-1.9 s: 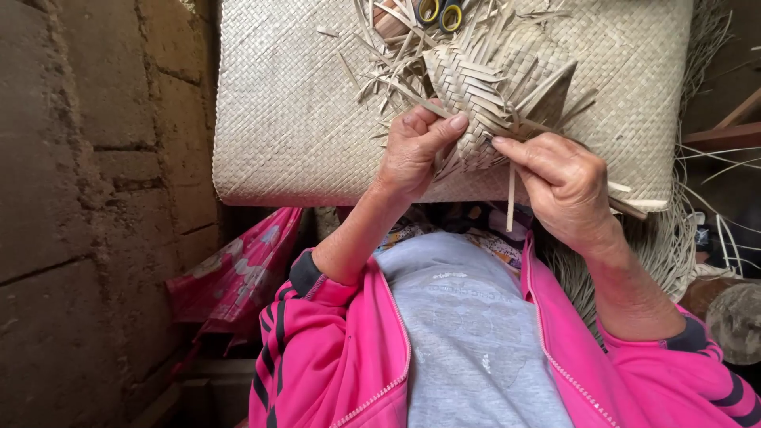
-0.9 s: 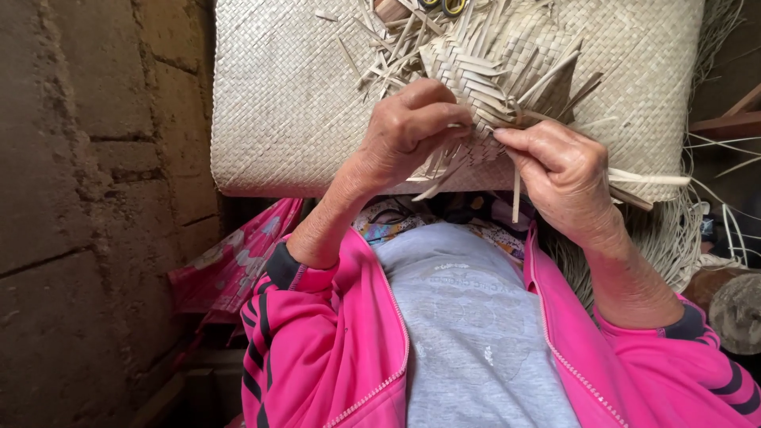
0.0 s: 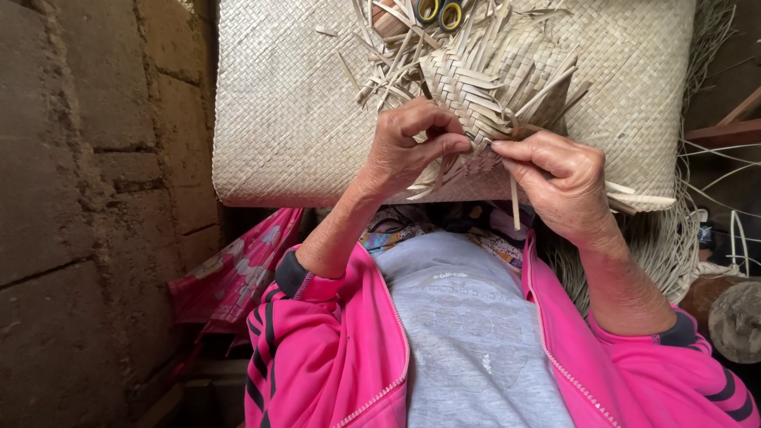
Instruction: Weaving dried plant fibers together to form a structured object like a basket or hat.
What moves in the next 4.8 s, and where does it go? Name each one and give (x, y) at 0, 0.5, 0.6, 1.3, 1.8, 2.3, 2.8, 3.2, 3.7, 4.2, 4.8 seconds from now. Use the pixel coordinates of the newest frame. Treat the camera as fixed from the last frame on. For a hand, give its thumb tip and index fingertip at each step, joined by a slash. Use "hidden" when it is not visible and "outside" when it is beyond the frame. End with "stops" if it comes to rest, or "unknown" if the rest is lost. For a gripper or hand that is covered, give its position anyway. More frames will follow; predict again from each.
wooden-handled metal weaving needle: (616, 204) (619, 200) (618, 201) (616, 204) (611, 217) (624, 232) (634, 245) (635, 249) (618, 209) (640, 215) (649, 222)
left hand: (473, 141)/(463, 135) (476, 142)/(465, 137) (478, 141)/(468, 129) (475, 139)/(461, 120) (427, 119)/(423, 122) (481, 144)/(468, 141) (491, 139)/(482, 147) (477, 126)/(470, 128) (460, 127)/(462, 133) (462, 130)/(465, 137) (467, 131)/(471, 134)
right hand: (501, 154)/(492, 144) (498, 156)/(491, 150) (497, 156)/(488, 151) (501, 154)/(493, 146) (509, 152)/(488, 134) (538, 173)/(499, 144) (560, 198)/(515, 154) (550, 179)/(525, 154) (523, 142)/(505, 113) (539, 169)/(502, 143) (535, 169)/(505, 147)

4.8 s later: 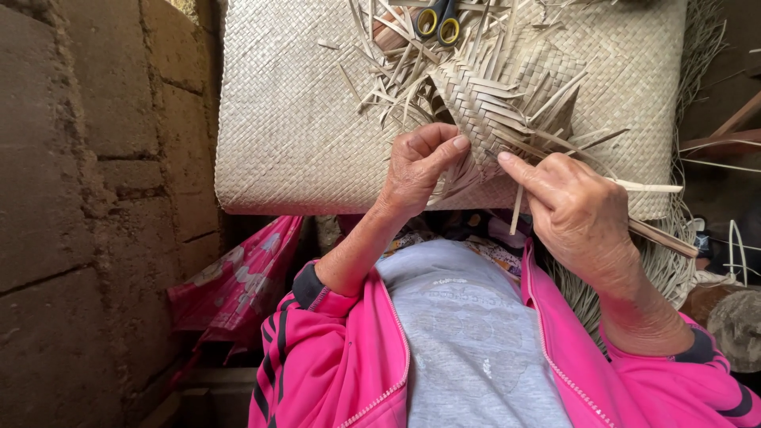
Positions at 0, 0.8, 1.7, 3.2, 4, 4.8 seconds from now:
wooden-handled metal weaving needle: (642, 229) (630, 218) (617, 217) (614, 216) (611, 222) (608, 238)
left hand: (464, 140)/(469, 143) (466, 136)/(458, 159) (455, 138)/(456, 138) (471, 166)/(462, 159) (474, 162)/(462, 140) (480, 154)/(471, 168)
right hand: (532, 177)/(502, 156) (520, 175)/(492, 161) (504, 167)/(503, 160) (502, 171)/(498, 164) (506, 171)/(487, 156) (513, 179)/(485, 150)

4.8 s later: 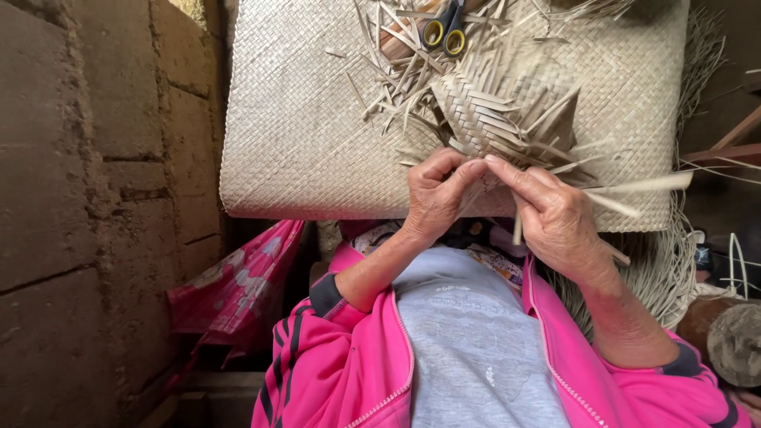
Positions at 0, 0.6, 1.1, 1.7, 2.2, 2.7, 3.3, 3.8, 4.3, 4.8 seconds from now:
partly woven palm-fiber basket: (501, 121) (502, 119) (491, 110) (493, 110) (505, 106) (501, 108) (490, 119) stops
wooden-handled metal weaving needle: (609, 248) (620, 257) (598, 237) (595, 226) (593, 217) (544, 189) (638, 229) (645, 228) (649, 232) (624, 220)
left hand: (483, 163)/(474, 176) (483, 158)/(473, 167) (469, 140)/(445, 161) (477, 155)/(468, 145) (481, 148)/(474, 151) (466, 149)/(468, 149) (455, 138)/(431, 165) (448, 133)/(448, 124) (454, 139)/(454, 132) (465, 134)/(459, 132)
right hand: (515, 188)/(488, 158) (533, 206)/(496, 176) (553, 227)/(572, 187) (485, 160)/(497, 166) (502, 170)/(514, 182) (508, 171)/(513, 190) (535, 162)/(523, 141) (532, 183)/(500, 160) (535, 191)/(502, 163) (519, 178)/(487, 159)

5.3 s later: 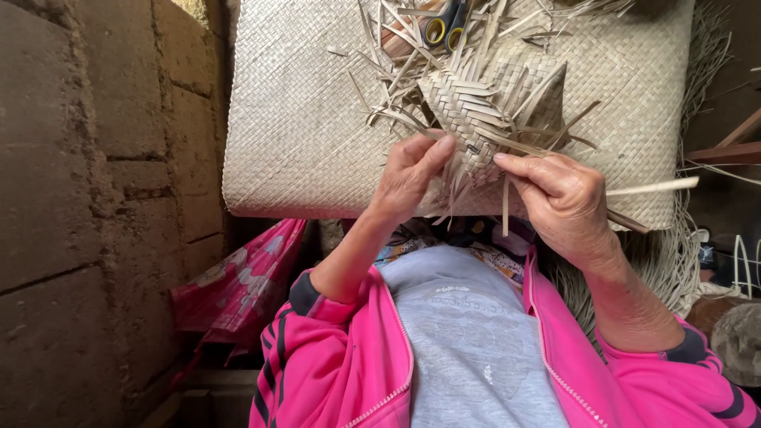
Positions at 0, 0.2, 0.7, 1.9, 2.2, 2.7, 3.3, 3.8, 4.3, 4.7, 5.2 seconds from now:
partly woven palm-fiber basket: (492, 119) (493, 121) (487, 120) (482, 116) (484, 115) (487, 114) (485, 111) (483, 106) (489, 105) stops
wooden-handled metal weaving needle: (618, 219) (619, 218) (614, 216) (607, 213) (610, 212) (609, 213) (607, 223) (610, 227) (623, 232) (536, 193) (597, 227)
left hand: (456, 139)/(462, 151) (444, 148)/(450, 126) (462, 167)/(465, 161) (468, 171)/(458, 163) (469, 166)/(458, 158) (470, 158)/(459, 134) (466, 169)/(444, 140) (459, 140)/(442, 137) (481, 156)/(463, 153) (468, 159)/(456, 155) (476, 163)/(463, 170)
right hand: (508, 169)/(493, 155) (509, 170)/(494, 158) (503, 173)/(487, 162) (495, 174)/(489, 166) (496, 174)/(488, 165) (497, 171)/(486, 161) (501, 174)/(480, 157) (507, 174)/(479, 153) (529, 182)/(487, 153) (505, 190)/(517, 170) (498, 165)/(515, 161)

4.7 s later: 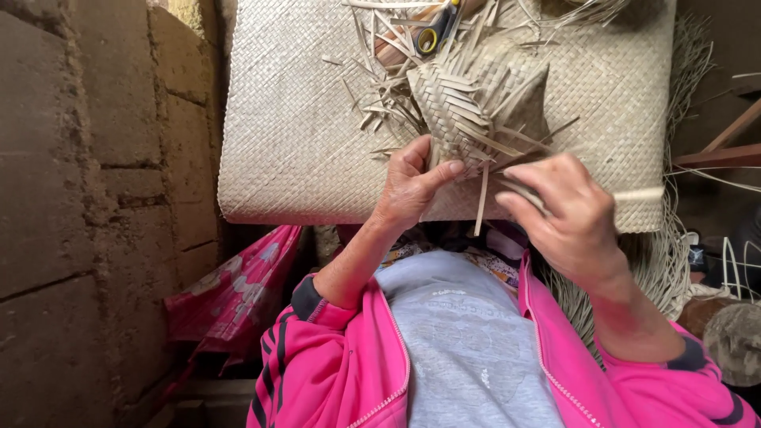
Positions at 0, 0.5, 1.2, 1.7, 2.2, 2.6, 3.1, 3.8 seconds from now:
partly woven palm-fiber basket: (479, 113) (485, 114) (476, 117) (483, 116) (521, 101) (513, 121) stops
wooden-handled metal weaving needle: (529, 196) (588, 229) (511, 176) (530, 181) (614, 153) (593, 125) (582, 126) (685, 229)
left hand: (462, 163)/(451, 160) (470, 167)/(458, 174) (476, 157)/(449, 178) (464, 146)/(454, 150) (482, 156)/(475, 155) (453, 166)/(451, 173) (375, 189)/(377, 194) (469, 147)/(475, 159)
right hand: (499, 193)/(510, 174) (491, 170)/(508, 165) (481, 163)/(487, 169) (507, 168)/(513, 176) (510, 152)/(464, 130) (469, 160)/(473, 152) (479, 160)/(477, 152) (554, 165)/(543, 144)

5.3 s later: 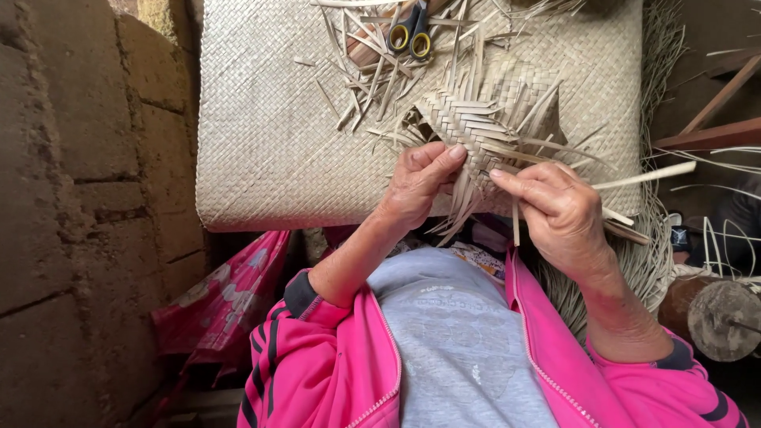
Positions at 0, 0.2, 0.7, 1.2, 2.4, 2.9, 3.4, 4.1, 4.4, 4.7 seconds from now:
partly woven palm-fiber basket: (490, 132) (491, 129) (488, 135) (487, 134) (484, 130) (484, 128) (485, 122) stops
wooden-handled metal weaving needle: (615, 228) (614, 223) hidden hidden (606, 217) (593, 217) (591, 222) hidden hidden hidden
left hand: (471, 143)/(460, 171) (463, 150)/(455, 172) (476, 152)/(459, 175) (462, 160)/(445, 177) (461, 156)/(452, 174) (462, 157)/(455, 171) (473, 179)/(462, 175) (446, 131)/(453, 152) (467, 167)/(472, 149) (453, 162)/(461, 148)
right hand: (515, 190)/(489, 176) (514, 186)/(491, 175) (504, 187)/(491, 180) (499, 188)/(491, 180) (497, 187)/(482, 177) (502, 188)/(483, 178) (492, 181)/(487, 174) (485, 174)/(482, 168) (493, 168)/(491, 160) (487, 169)/(486, 160)

